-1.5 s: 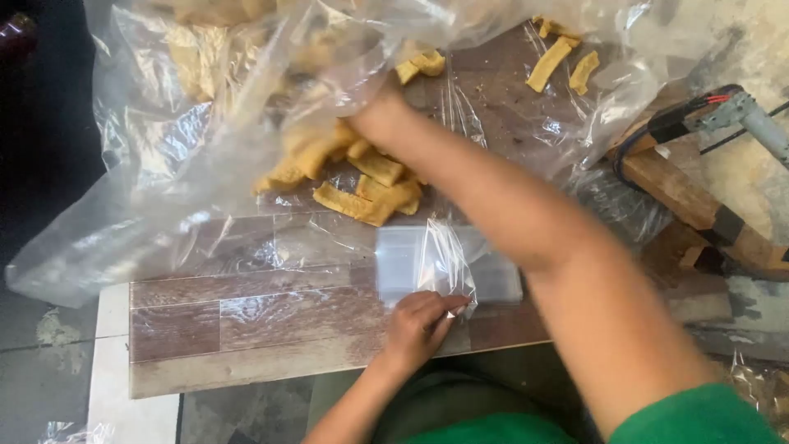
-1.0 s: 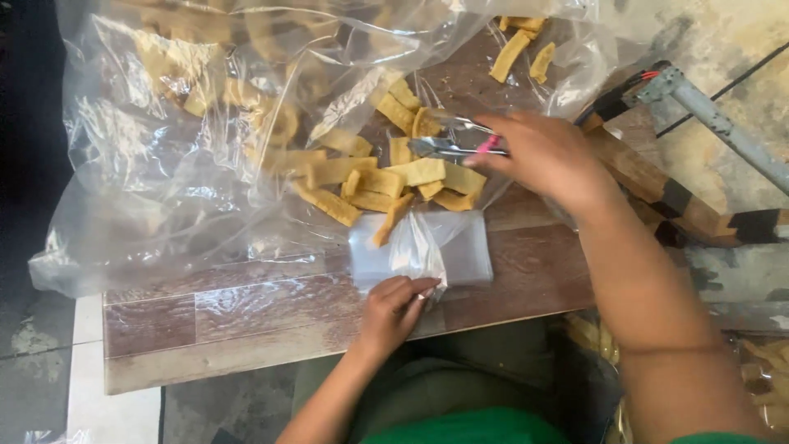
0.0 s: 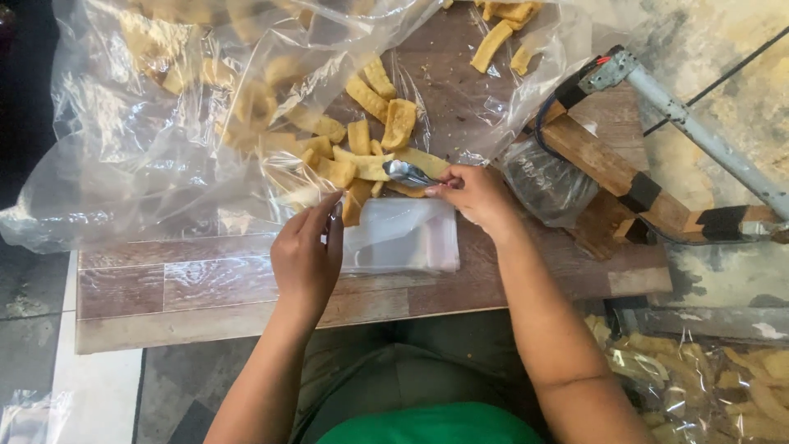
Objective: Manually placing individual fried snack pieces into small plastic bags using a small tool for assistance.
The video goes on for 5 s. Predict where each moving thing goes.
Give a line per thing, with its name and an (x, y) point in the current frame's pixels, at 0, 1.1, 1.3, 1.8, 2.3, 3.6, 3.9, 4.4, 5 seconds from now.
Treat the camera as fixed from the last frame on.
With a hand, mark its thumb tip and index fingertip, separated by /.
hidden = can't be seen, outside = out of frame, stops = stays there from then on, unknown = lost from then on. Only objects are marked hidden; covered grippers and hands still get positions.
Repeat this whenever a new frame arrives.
small metal tongs with pink band: (417, 176) (426, 232) (464, 176) (468, 183) (456, 271) (460, 274) (484, 281) (479, 262) (526, 213)
small clear plastic bag: (302, 185) (324, 179) (316, 176) (323, 185) (336, 188) (398, 201) (398, 202) (415, 217) (355, 196)
long pale fried snack piece: (364, 166) (347, 201) (347, 201) (343, 203) (340, 190) (382, 171) (383, 184) (399, 199) (349, 181)
wide flat fried snack piece: (422, 163) (422, 163) (422, 163) (422, 163) (403, 263) (415, 230) (404, 219) (427, 236) (365, 198)
left hand: (334, 209)/(339, 196) (366, 213)/(373, 195) (348, 204)/(359, 187) (331, 207)/(343, 187) (354, 221)/(361, 200) (440, 280)/(458, 258) (419, 252)/(429, 228) (473, 316)/(486, 284) (353, 209)/(340, 172)
right hand: (426, 194)/(434, 184) (455, 256)/(452, 219) (474, 199)/(486, 167) (474, 197)/(482, 177) (477, 281)/(467, 267) (467, 293)/(475, 266) (493, 301)/(494, 275) (491, 278)/(493, 255) (528, 246)/(543, 208)

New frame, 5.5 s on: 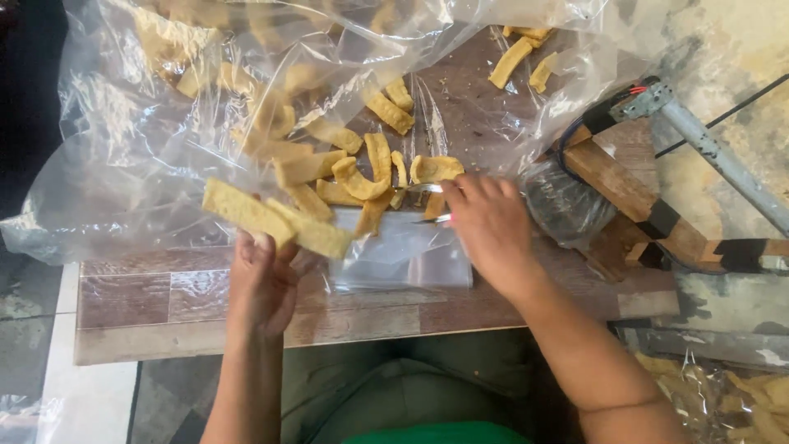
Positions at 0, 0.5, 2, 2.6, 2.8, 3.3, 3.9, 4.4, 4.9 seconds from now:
small metal tongs with pink band: (429, 203) (436, 182) (502, 280) (518, 268) (545, 240) (598, 267) stops
small clear plastic bag: (281, 224) (294, 246) (423, 290) (438, 292) (441, 278) (482, 281) (505, 284) (560, 262) (583, 259)
long pale fried snack piece: (247, 212) (274, 236) (402, 293) (422, 293) (424, 284) (464, 287) (494, 288) hidden hidden
wide flat fried snack piece: (308, 229) (328, 266) hidden hidden hidden hidden hidden hidden hidden
orange-brown fried snack strip: (372, 212) (372, 212) (435, 284) (459, 294) (457, 281) (485, 302) (519, 293) (573, 268) (594, 266)
left hand: (266, 230)/(258, 200) (312, 272)/(283, 227) (390, 326)/(406, 255) (414, 327)/(436, 262) (424, 327)/(427, 252) (468, 324)/(466, 253) (527, 335)/(520, 263) (567, 240)/(579, 233) (588, 237)/(598, 239)
right hand: (449, 229)/(439, 189) (440, 198)/(443, 164) (515, 294)/(505, 268) (535, 289)/(530, 261) (537, 279)/(554, 245) (517, 306)/(559, 246) (543, 273)/(541, 269) (619, 261)/(599, 238) (639, 259)/(624, 245)

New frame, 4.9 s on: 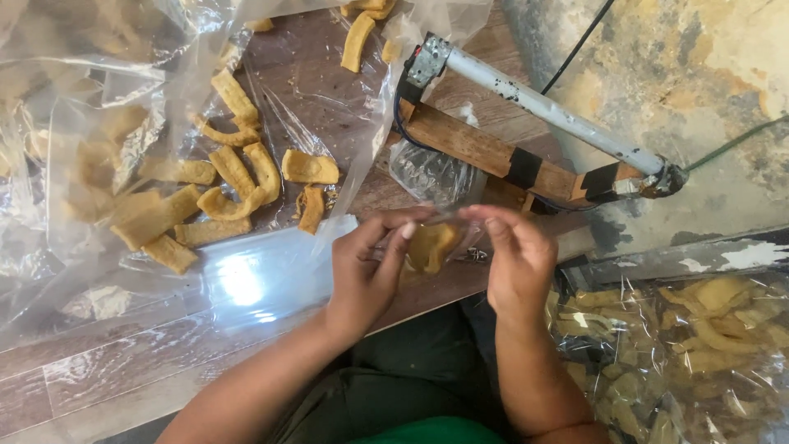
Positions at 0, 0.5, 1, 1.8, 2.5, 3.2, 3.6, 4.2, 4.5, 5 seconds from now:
small clear plastic bag: (432, 242) (445, 238) (488, 175) (491, 169) (397, 241) (406, 266) (670, 293) (733, 334) (707, 311) hidden
long pale fried snack piece: hidden hidden (472, 180) (475, 176) (386, 243) (380, 271) hidden hidden hidden hidden
orange-brown fried snack strip: (441, 247) (461, 239) (503, 173) (509, 167) (418, 232) (424, 264) hidden hidden hidden hidden
left hand: (415, 223)/(425, 223) (426, 226)/(439, 219) (478, 120)/(479, 123) (492, 97)/(489, 99) (358, 215)/(359, 211) (421, 267)/(407, 233) (493, 321)/(491, 265) (560, 390)/(565, 362) (510, 357)/(521, 327) (329, 307)/(330, 289)
right hand: (497, 223)/(481, 212) (496, 221)/(493, 190) (566, 161)/(555, 160) (572, 147)/(563, 150) (417, 271)/(458, 238) (427, 307)/(446, 244) (635, 318)/(685, 328) (691, 353)/(753, 340) (653, 319)/(702, 314) (346, 292)/(337, 279)

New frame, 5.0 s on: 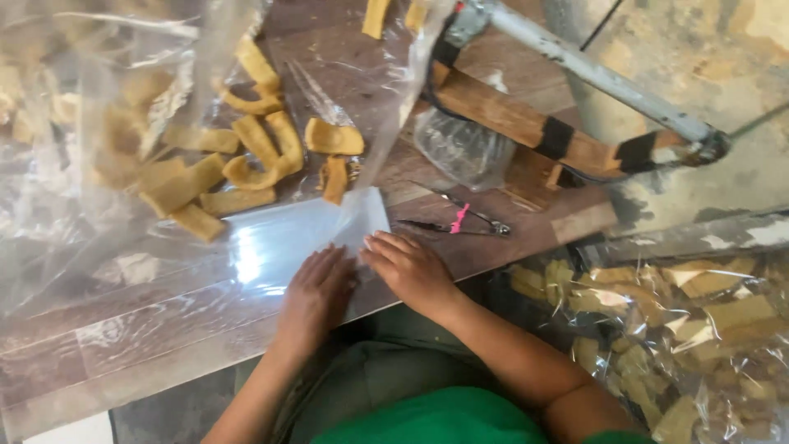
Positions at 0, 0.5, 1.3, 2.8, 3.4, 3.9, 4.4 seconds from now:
small metal tongs with pink band: (456, 216) (456, 216) (456, 216) (331, 168) (383, 257) (338, 234) (315, 159)
small clear plastic bag: (314, 237) (322, 245) (351, 260) (244, 267) (236, 258) (248, 228) (235, 211)
curled fried snack piece: (250, 178) (250, 178) (250, 178) (250, 178) (309, 277) (285, 236) (271, 228)
left hand: (353, 279)/(355, 262) (345, 265)/(346, 262) (292, 257)/(308, 296) (235, 277)/(232, 261) (246, 255)/(251, 236) (281, 240)/(292, 224) (240, 228)/(256, 212)
right hand: (369, 266)/(361, 252) (373, 257)/(370, 254) (426, 223)/(425, 218) (363, 191)/(342, 159) (409, 264)/(389, 239) (382, 245)/(359, 230) (349, 163)/(335, 154)

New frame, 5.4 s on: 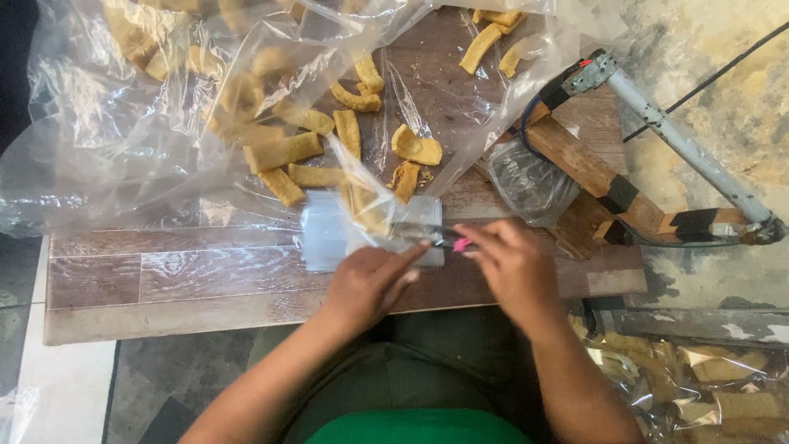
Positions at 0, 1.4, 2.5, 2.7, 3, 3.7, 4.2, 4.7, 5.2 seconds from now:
small metal tongs with pink band: (438, 237) (468, 196) (493, 243) (559, 261) stops
small clear plastic bag: (364, 197) (319, 268) (406, 261) (415, 277) (441, 260) (464, 270) (513, 240) (539, 237) (553, 240)
curled fried snack piece: (355, 200) (286, 301) (375, 303) (393, 316) (416, 306) (462, 291) hidden hidden hidden
narrow yellow fried snack strip: (374, 216) (310, 272) (395, 280) (413, 295) (449, 276) (482, 272) (533, 248) (560, 232) (584, 218)
long golden fried snack strip: (314, 176) (379, 202) (422, 242) (438, 256) (462, 238) (487, 241) (545, 222) (577, 225) (593, 228)
left hand: (414, 273)/(422, 249) (318, 261)/(326, 247) (412, 270)/(414, 232) (438, 272)/(439, 238) (433, 285)/(437, 219) (474, 245)/(481, 219) (506, 217)/(522, 215) (552, 224)/(567, 218) (533, 220)/(547, 222)
right hand: (472, 254)/(461, 232) (505, 210)/(490, 181) (488, 274)/(504, 224) (452, 253)/(458, 250) (492, 232)/(489, 232) (480, 241)/(485, 234) (553, 276)/(537, 237) (562, 239)/(562, 236) (605, 234)/(601, 211)

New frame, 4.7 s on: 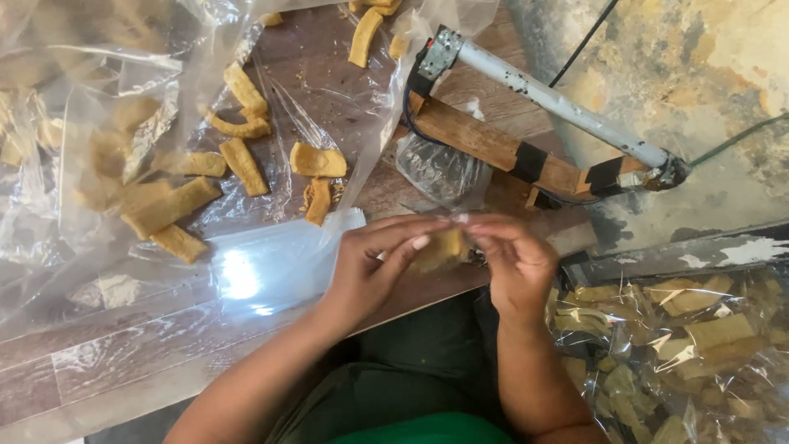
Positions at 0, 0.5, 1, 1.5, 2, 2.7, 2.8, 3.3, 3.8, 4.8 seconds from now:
small clear plastic bag: (438, 244) (459, 240) (498, 182) (502, 174) (474, 204) (421, 254) (413, 262) (427, 267) outside hidden
curled fried snack piece: hidden hidden hidden (467, 225) (447, 243) hidden hidden hidden hidden hidden
narrow yellow fried snack strip: (432, 249) (460, 223) (485, 200) (497, 197) (472, 224) hidden hidden hidden hidden hidden
long golden fried snack strip: (438, 244) (459, 239) (502, 177) (513, 158) (479, 189) (423, 248) (413, 262) (430, 266) hidden hidden
left hand: (435, 235)/(450, 225) (429, 227)/(444, 226) (493, 141)/(482, 137) (498, 95)/(492, 103) (453, 142)/(446, 139) (378, 300)/(356, 188) (423, 291)/(398, 235) (435, 284)/(414, 251) (508, 328)/(512, 306) (319, 298)/(324, 287)
right hand: (471, 236)/(470, 232) (513, 219)/(504, 195) (564, 177)/(555, 172) (580, 147)/(573, 148) (550, 168)/(558, 167) (412, 279)/(452, 233) (413, 284)/(445, 242) (426, 298)/(431, 274) outside (341, 283)/(338, 281)

